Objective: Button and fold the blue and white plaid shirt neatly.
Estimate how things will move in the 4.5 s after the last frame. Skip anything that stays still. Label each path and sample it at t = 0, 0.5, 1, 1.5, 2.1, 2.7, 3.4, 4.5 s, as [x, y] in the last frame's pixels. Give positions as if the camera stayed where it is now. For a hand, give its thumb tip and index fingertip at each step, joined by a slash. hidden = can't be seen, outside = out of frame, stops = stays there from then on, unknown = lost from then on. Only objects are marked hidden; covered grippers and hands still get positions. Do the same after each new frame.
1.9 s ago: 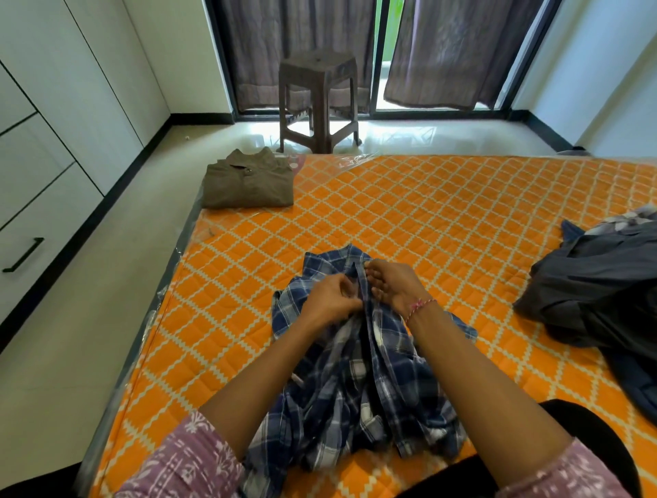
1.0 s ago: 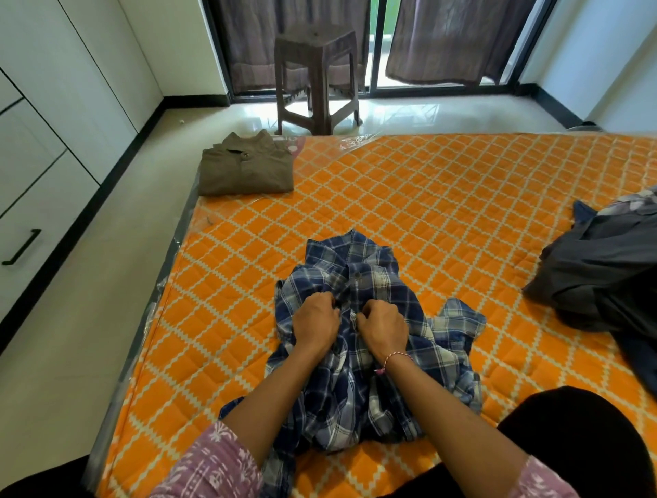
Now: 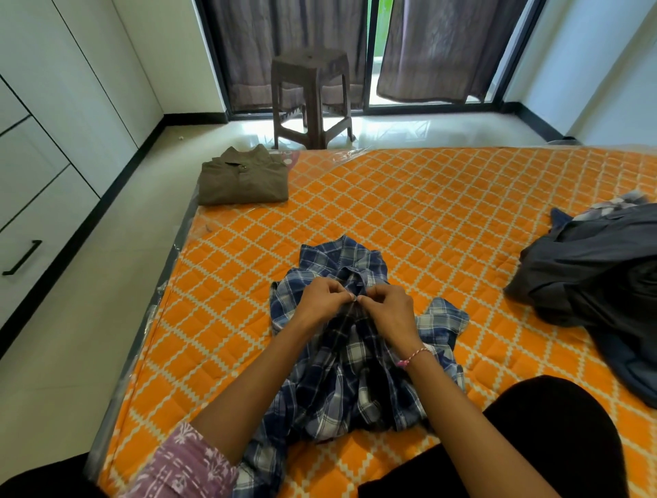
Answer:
left hand: [353, 294]/[350, 304] [353, 288]/[349, 297] [355, 275]/[353, 290] [350, 264]/[349, 273] [341, 324]/[342, 325] [347, 325]/[345, 330] [357, 317]/[354, 327] [356, 289]/[357, 301]
right hand: [358, 296]/[364, 309] [363, 294]/[359, 301] [358, 282]/[357, 287] [357, 263]/[355, 269] [365, 288]/[360, 292] [370, 334]/[374, 340] [370, 317]/[372, 332] [364, 291]/[364, 298]

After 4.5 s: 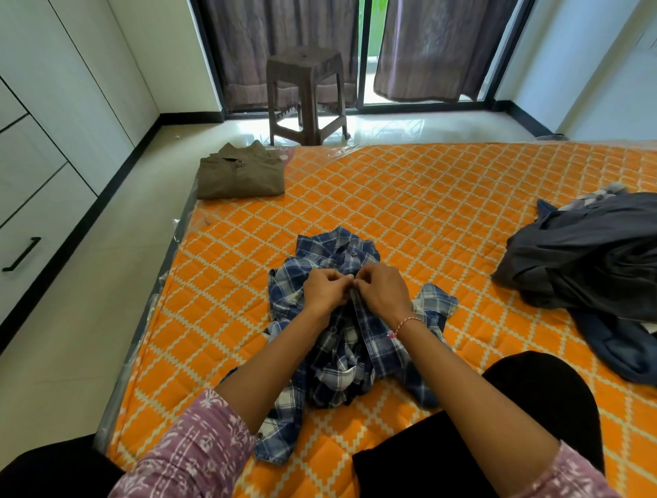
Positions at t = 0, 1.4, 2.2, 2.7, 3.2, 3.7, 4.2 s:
blue and white plaid shirt: [345, 331] [355, 317] [358, 305] [352, 314] [349, 331] stops
left hand: [350, 272]/[351, 283] [342, 317]/[339, 323] [331, 251]/[329, 258] [323, 216]/[319, 224] [346, 284]/[348, 288] [347, 280]/[350, 284] [351, 259]/[355, 268]
right hand: [357, 275]/[358, 281] [374, 330]/[384, 333] [407, 251]/[412, 260] [370, 228]/[391, 234] [363, 287]/[365, 292] [357, 286]/[354, 289] [357, 266]/[360, 277]

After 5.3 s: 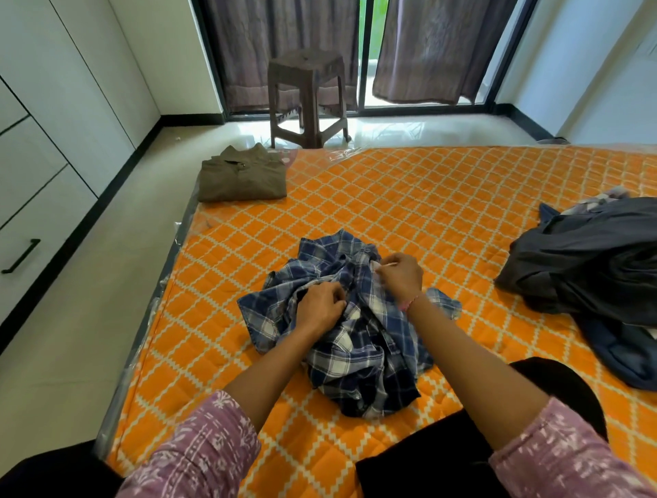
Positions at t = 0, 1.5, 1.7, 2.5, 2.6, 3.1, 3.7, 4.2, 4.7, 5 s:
blue and white plaid shirt: [354, 323] [357, 322] [356, 329] [362, 333] [361, 335] [360, 330] [354, 326] [362, 324] [352, 334] [355, 327]
left hand: [343, 296]/[344, 298] [364, 288]/[365, 290] [366, 290]/[369, 291] [371, 299]/[374, 300] [371, 300]/[373, 301] [370, 285]/[373, 285] [353, 251]/[350, 248] [349, 286]/[324, 252] [343, 310]/[344, 306] [302, 257]/[301, 252]
right hand: [381, 265]/[380, 268] [375, 292]/[383, 301] [376, 295]/[376, 304] [380, 304]/[380, 307] [378, 304]/[376, 307] [381, 290]/[379, 298] [363, 257]/[367, 269] [368, 230]/[372, 241] [366, 294]/[365, 301] [375, 270]/[380, 265]

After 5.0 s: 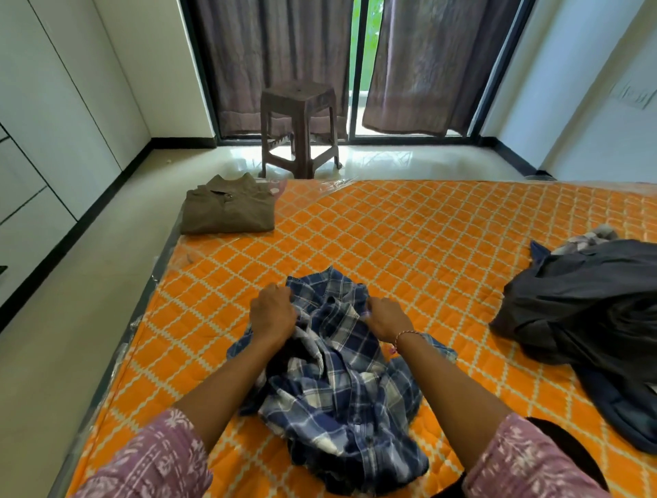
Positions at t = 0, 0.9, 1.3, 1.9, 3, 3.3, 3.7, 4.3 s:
blue and white plaid shirt: [344, 380] [325, 326] [310, 283] [307, 200] [324, 213] [328, 210] [332, 217] [352, 169]
left hand: [287, 302]/[287, 295] [262, 238]/[271, 231] [253, 141]/[254, 147] outside/[169, 1] [204, 90]/[202, 95] [160, 11]/[165, 33] [236, 48]/[251, 63] outside
right hand: [366, 315]/[371, 308] [360, 236]/[358, 233] [366, 152]/[368, 155] [398, 40]/[386, 46] outside [461, 15]/[451, 19] [469, 41]/[450, 48] outside

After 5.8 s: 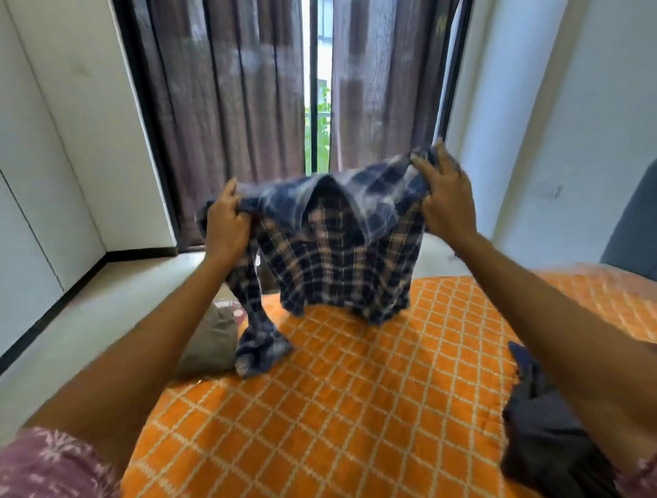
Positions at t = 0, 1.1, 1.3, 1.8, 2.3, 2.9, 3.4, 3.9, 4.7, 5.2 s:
blue and white plaid shirt: [331, 246] [329, 422] [327, 433] outside outside outside [347, 464] outside outside outside
left hand: [239, 206]/[237, 185] outside outside outside outside outside outside [331, 413]/[352, 419] outside outside
right hand: [428, 185]/[414, 155] outside outside outside outside outside [504, 402]/[488, 397] outside outside outside

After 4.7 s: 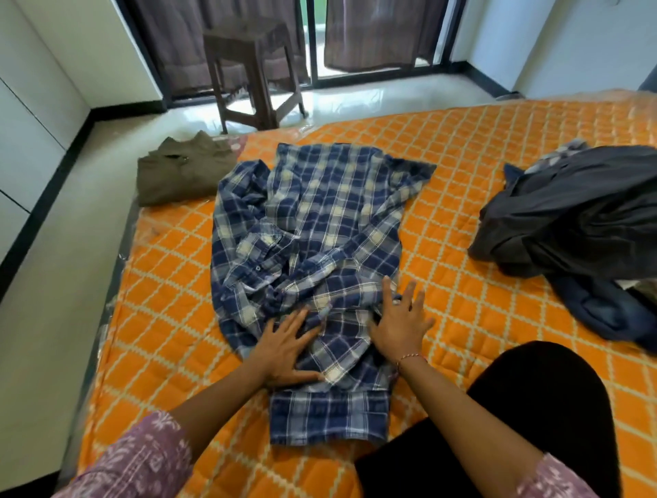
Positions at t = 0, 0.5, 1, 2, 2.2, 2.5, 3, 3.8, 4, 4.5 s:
blue and white plaid shirt: [313, 277] [324, 309] [329, 271] [345, 247] [343, 258] [335, 239] [317, 241] [306, 270] [308, 270] [311, 301]
left hand: [326, 375]/[322, 321] [315, 406]/[320, 397] [296, 198]/[281, 192] [283, 167]/[273, 161] [333, 164]/[328, 156] [415, 210]/[411, 209] [371, 204]/[377, 207] [357, 272]/[351, 279] [330, 290]/[321, 298] [315, 312]/[303, 313]
right hand: [371, 318]/[382, 279] [408, 367]/[404, 353] [419, 206]/[413, 212] [440, 178]/[446, 175] [439, 180]/[445, 193] [422, 156]/[421, 163] [385, 169]/[382, 161] [362, 253]/[371, 242] [339, 288]/[354, 261] [367, 370]/[373, 324]

